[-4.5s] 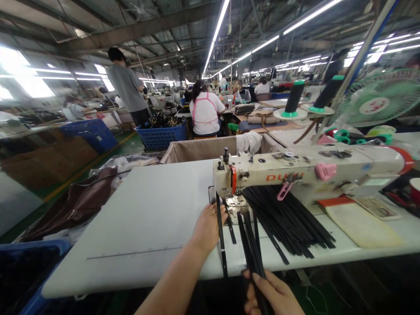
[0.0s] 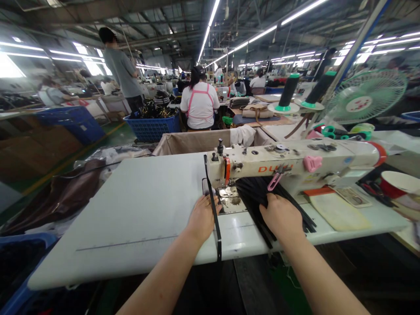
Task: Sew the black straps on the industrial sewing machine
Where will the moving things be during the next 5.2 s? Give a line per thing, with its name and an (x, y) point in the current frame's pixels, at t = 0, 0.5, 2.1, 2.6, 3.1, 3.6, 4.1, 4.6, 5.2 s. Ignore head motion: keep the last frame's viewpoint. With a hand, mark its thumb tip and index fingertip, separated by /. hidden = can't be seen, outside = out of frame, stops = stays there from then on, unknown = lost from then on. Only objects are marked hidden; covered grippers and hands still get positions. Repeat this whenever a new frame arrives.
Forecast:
bunch of black straps: (261, 208) (268, 230) (246, 241) (244, 238) (245, 239) (246, 240) (249, 243) (250, 246) (251, 246)
long chain of black straps: (215, 213) (214, 216) hidden hidden (192, 221) (214, 223) (212, 216) stops
right hand: (265, 203)/(266, 201) (260, 220)/(258, 226) (234, 246)/(235, 240) (230, 241)/(234, 239) (231, 241)/(234, 239) (233, 243)/(234, 242) (246, 251)/(237, 255) (243, 249)/(241, 261) (243, 251)/(242, 260)

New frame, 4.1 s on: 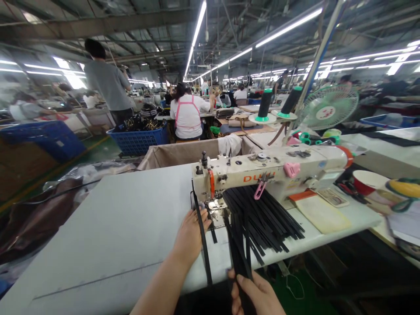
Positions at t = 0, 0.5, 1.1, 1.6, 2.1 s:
bunch of black straps: (240, 258) (241, 261) (243, 261) (239, 262) (234, 252)
left hand: (208, 220)/(210, 212) (208, 219)/(209, 212) (208, 219)/(209, 210) (200, 202)/(205, 196) (205, 194)/(205, 193)
right hand: (237, 268)/(230, 273) (233, 267)/(233, 281) (235, 269)/(235, 278) (230, 273)/(230, 273) (222, 260)/(226, 262)

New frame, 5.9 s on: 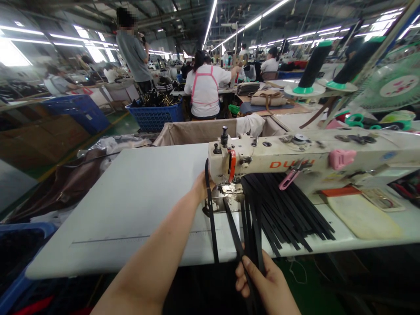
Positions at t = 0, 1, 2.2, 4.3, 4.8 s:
bunch of black straps: (253, 245) (244, 234) (253, 259) (241, 239) (242, 237)
right hand: (242, 253)/(240, 250) (231, 231)/(236, 233) (242, 263)/(239, 266) (231, 238)/(235, 240) (229, 234)/(234, 239)

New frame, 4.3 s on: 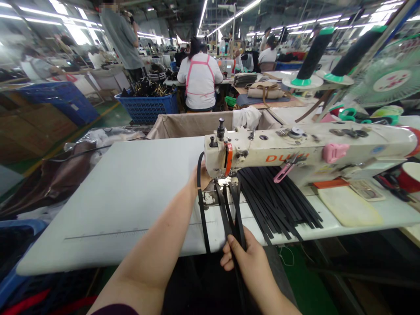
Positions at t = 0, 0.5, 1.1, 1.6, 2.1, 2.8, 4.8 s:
bunch of black straps: (236, 229) (237, 227) (237, 229) (240, 241) (245, 247) (243, 246) hidden
long chain of black straps: hidden hidden (201, 209) (205, 210) (211, 210) (207, 208) (197, 193)
right hand: (226, 229)/(230, 230) (225, 225)/(229, 229) (226, 229)/(230, 227) (237, 239)/(231, 247) (237, 247)/(234, 253) (235, 248)/(232, 250) unknown

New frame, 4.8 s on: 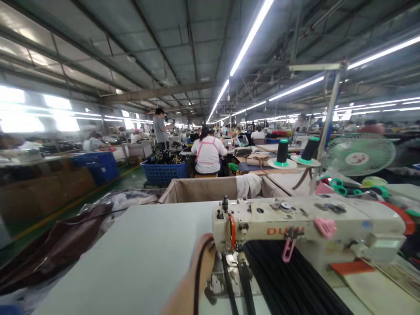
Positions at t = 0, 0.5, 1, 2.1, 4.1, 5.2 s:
long chain of black straps: (198, 278) (207, 294) (218, 314) (214, 311) (209, 296) (217, 307)

